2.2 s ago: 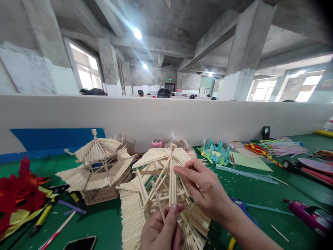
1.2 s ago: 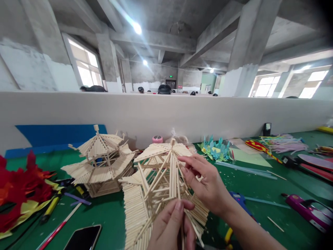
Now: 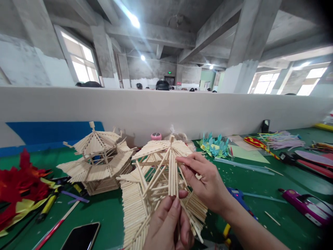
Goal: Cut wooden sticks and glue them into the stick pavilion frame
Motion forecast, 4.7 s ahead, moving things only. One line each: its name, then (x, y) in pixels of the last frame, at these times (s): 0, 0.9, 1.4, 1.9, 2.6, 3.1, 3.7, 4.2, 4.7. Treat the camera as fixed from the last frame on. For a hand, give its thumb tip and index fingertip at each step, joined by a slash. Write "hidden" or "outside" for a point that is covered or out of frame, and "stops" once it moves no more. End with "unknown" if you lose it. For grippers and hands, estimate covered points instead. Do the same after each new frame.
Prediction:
wooden stick: (177, 189) hidden hidden (177, 189) hidden hidden (164, 185) stops
scissors with red and yellow handles: (226, 237) (226, 237) (226, 237) (226, 237) (226, 237) (226, 237) (226, 237) (234, 248) (234, 249)
right hand: (185, 169)/(174, 161) (186, 168)/(175, 161) (185, 169)/(174, 160) (185, 171)/(173, 163) (200, 166)/(193, 153) (242, 207)/(236, 194) (251, 223)/(247, 215) (249, 244)/(235, 232) (247, 218)/(242, 210)

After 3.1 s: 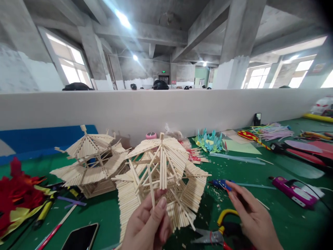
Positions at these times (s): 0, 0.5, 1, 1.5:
right hand: (231, 196)/(226, 184) (241, 209)/(238, 203) (240, 229)/(228, 220) (239, 206)/(235, 199)

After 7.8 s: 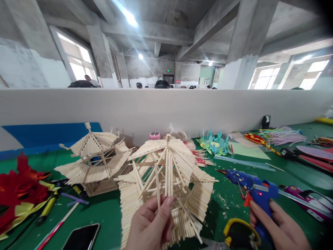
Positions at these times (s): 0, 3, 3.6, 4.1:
blue hot glue gun: (254, 188) (244, 204) stops
right hand: (250, 203)/(249, 205) (185, 184)/(169, 174) stops

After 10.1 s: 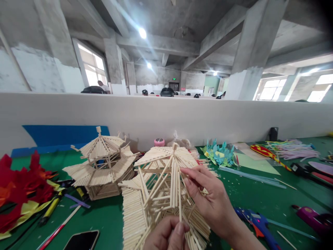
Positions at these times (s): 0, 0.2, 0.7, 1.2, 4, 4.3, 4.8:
right hand: (188, 183)/(179, 172) (188, 182)/(178, 172) (187, 183)/(176, 172) (188, 185)/(177, 174) (188, 185)/(177, 173) (189, 184)/(176, 173) (219, 186)/(215, 167)

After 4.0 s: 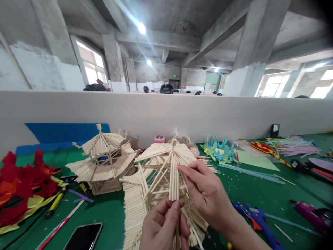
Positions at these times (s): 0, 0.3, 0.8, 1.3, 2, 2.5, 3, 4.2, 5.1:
wooden stick: (178, 193) (178, 192) hidden hidden outside outside outside outside outside
scissors with red and yellow handles: (229, 246) (229, 246) (229, 246) outside outside outside hidden outside outside
right hand: (187, 179)/(176, 168) (187, 178)/(175, 168) (217, 180)/(213, 163) outside/(247, 241) outside/(247, 246) outside unknown

